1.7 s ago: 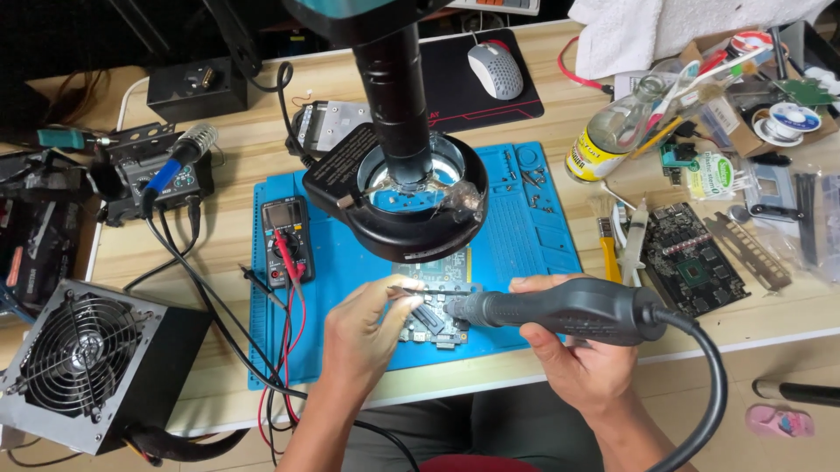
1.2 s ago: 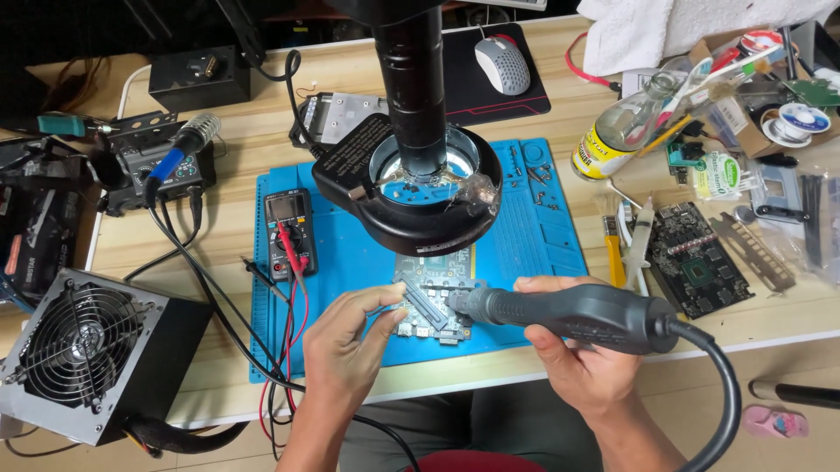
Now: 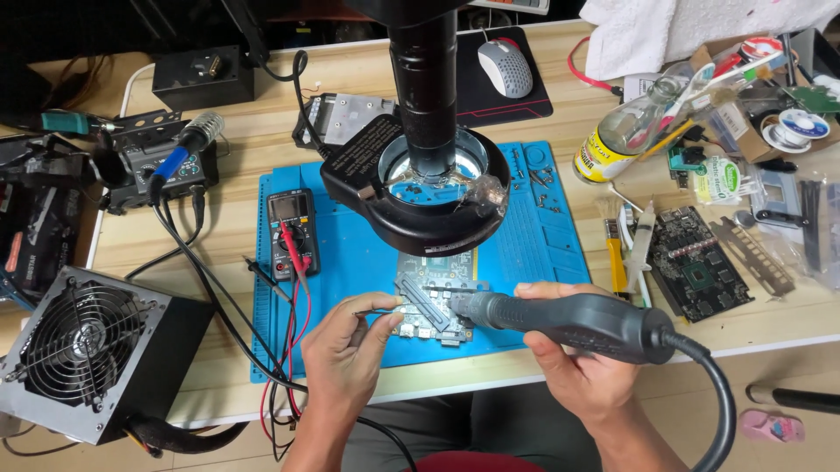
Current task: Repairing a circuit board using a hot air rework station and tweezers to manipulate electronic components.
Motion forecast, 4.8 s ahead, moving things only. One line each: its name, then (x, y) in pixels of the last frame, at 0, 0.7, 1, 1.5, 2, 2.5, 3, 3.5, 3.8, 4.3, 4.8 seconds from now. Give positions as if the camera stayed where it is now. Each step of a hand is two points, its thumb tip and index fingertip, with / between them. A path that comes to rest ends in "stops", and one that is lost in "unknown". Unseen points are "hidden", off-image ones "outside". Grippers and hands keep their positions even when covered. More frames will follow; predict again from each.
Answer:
black tweezers: (390, 309) (409, 304) (420, 300) (429, 295) (432, 293) (435, 291) stops
left hand: (399, 317)/(393, 302) (412, 312)/(410, 296) (417, 307)/(416, 294) (425, 303)/(424, 291) (429, 298)/(429, 291) (432, 296)/(430, 289) stops

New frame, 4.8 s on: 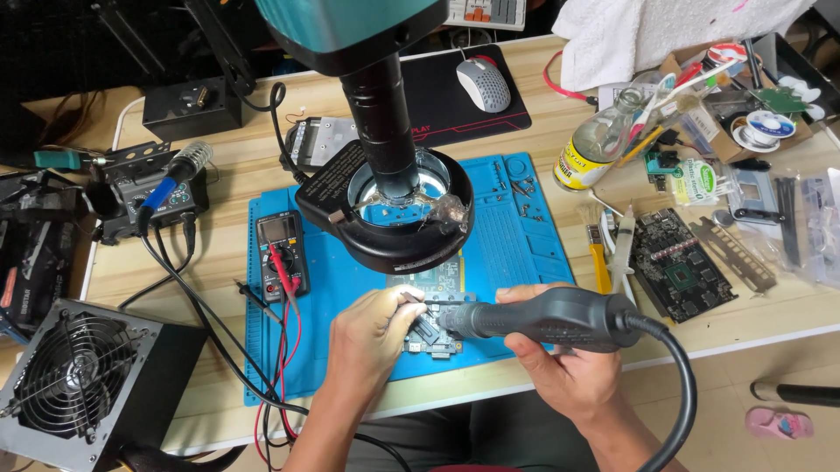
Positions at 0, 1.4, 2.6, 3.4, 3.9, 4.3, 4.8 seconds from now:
black tweezers: (424, 302) (413, 302) (356, 325) stops
left hand: (418, 305)/(419, 301) (408, 310)/(406, 299) (364, 329)/(357, 316) stops

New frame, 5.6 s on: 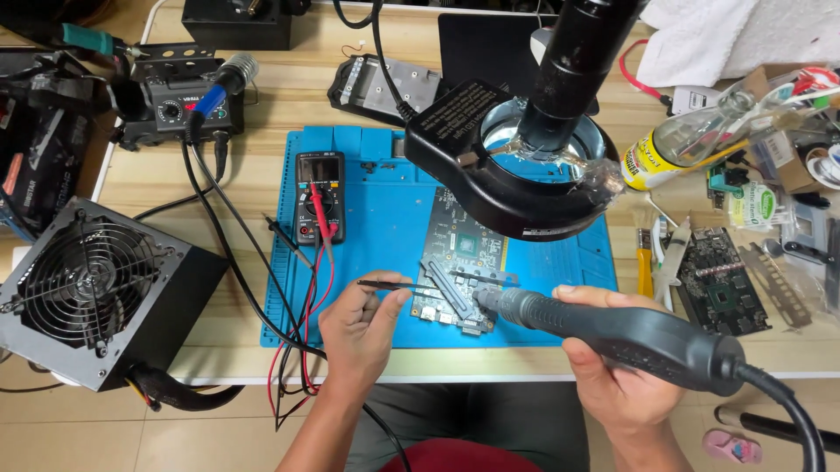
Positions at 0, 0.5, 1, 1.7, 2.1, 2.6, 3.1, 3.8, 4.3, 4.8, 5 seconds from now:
black hot air gun: (614, 333) (616, 339) (598, 361) (607, 363) (609, 357) (612, 350) (613, 348) (614, 339) (619, 333) stops
black tweezers: (396, 286) (396, 285) (396, 286) (396, 285) (395, 286) (412, 291) (449, 276) (463, 275) stops
left hand: (405, 293)/(399, 281) (406, 293)/(400, 277) (406, 292)/(400, 277) (406, 291)/(400, 277) (405, 292)/(400, 284) (420, 297)/(410, 300) (451, 282)/(451, 271) (459, 281)/(459, 270) stops
right hand: (573, 344)/(606, 301) (575, 349)/(613, 306) (567, 374)/(607, 327) (572, 372)/(618, 328) (575, 368)/(617, 323) (577, 363)/(622, 322) (581, 359)/(607, 311) (579, 349)/(594, 303) (584, 343)/(600, 298) (581, 342)/(608, 296) (582, 343)/(613, 296)

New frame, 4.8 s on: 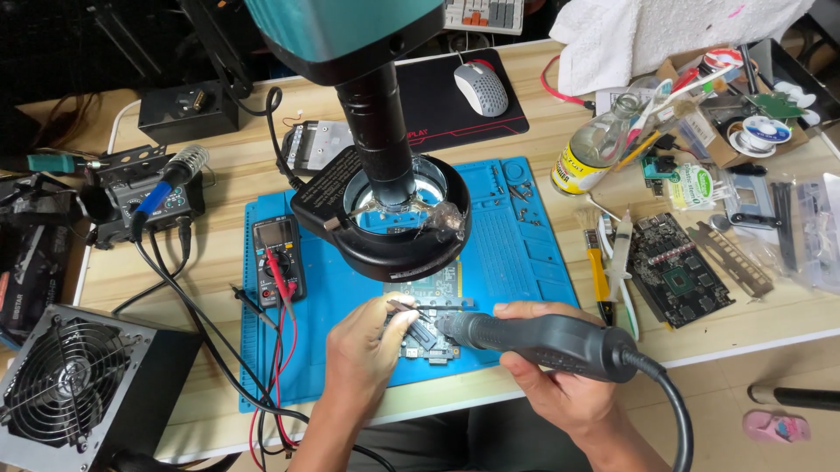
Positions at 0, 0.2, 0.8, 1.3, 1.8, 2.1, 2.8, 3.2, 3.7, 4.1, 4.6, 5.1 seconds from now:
black hot air gun: (541, 340) (541, 340) (541, 339) (540, 336) (536, 333) (536, 332) (535, 341) (530, 362) (528, 364) (520, 366) (528, 366) (527, 360)
black tweezers: (413, 307) (414, 307) (416, 306) (417, 307) (416, 307) (417, 306) (321, 344) (324, 346) stops
left hand: (410, 314)/(410, 304) (410, 313)/(410, 306) (413, 312)/(410, 309) (413, 313)/(411, 307) (412, 312)/(410, 308) (412, 312)/(409, 306) (328, 349)/(325, 333) (329, 352)/(328, 337) (335, 353)/(334, 339) stops
right hand: (509, 358)/(529, 309) (508, 359)/(532, 308) (507, 357)/(513, 315) (505, 355)/(514, 312) (502, 352)/(506, 314) (503, 351)/(504, 313) (498, 358)/(522, 309) (496, 377)/(530, 330) (495, 377)/(530, 330) (489, 384)/(524, 337) (493, 381)/(532, 336) (493, 375)/(532, 330)

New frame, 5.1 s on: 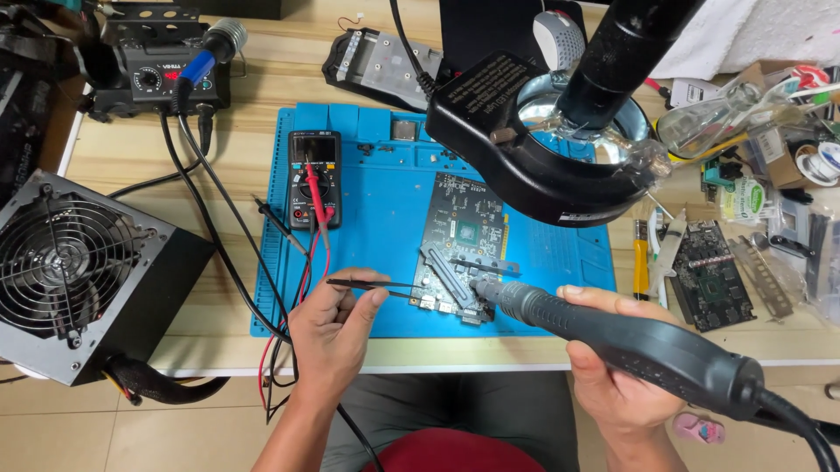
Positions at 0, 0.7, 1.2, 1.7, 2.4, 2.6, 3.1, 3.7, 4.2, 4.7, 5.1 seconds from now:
black tweezers: (373, 285) (372, 285) (371, 285) (371, 285) (371, 284) (371, 285) (390, 294) (454, 266) (459, 262) (465, 261) (470, 262)
left hand: (381, 293)/(379, 278) (381, 294)/(379, 278) (381, 293)/(379, 278) (381, 293)/(379, 278) (382, 293)/(378, 279) (382, 293)/(378, 279) (400, 302)/(395, 294) (455, 275)/(454, 260) (457, 269)/(457, 256) (460, 267)/(460, 252) (464, 267)/(467, 256)
right hand: (576, 347)/(625, 309) (574, 345)/(624, 306) (573, 344)/(622, 307) (579, 345)/(627, 308) (580, 344)/(626, 306) (575, 345)/(622, 306) (584, 345)/(631, 308) (586, 343)/(595, 299) (584, 340)/(616, 294) (589, 338)/(620, 290) (592, 338)/(617, 291)

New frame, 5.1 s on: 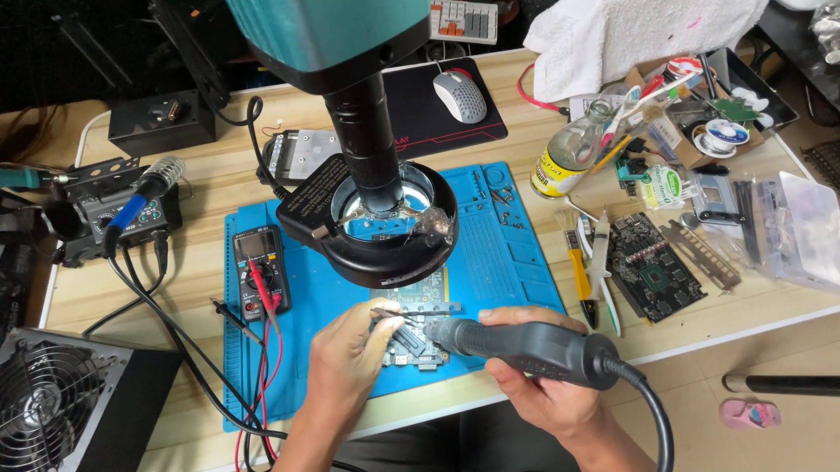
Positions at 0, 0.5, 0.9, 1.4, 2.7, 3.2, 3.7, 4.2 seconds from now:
black tweezers: (400, 315) (403, 315) (403, 315) (404, 314) (404, 314) (400, 317) (354, 347) (329, 376)
left hand: (395, 320)/(397, 309) (398, 321)/(398, 312) (397, 321)/(399, 313) (400, 320)/(400, 314) (399, 320)/(399, 314) (396, 322)/(395, 310) (365, 350)/(358, 335) (339, 378)/(330, 366)
right hand: (495, 364)/(511, 315) (496, 362)/(495, 317) (495, 364)/(498, 319) (495, 365)/(511, 316) (495, 363)/(497, 319) (496, 364)/(514, 313) (493, 362)/(496, 317) (491, 364)/(490, 320)

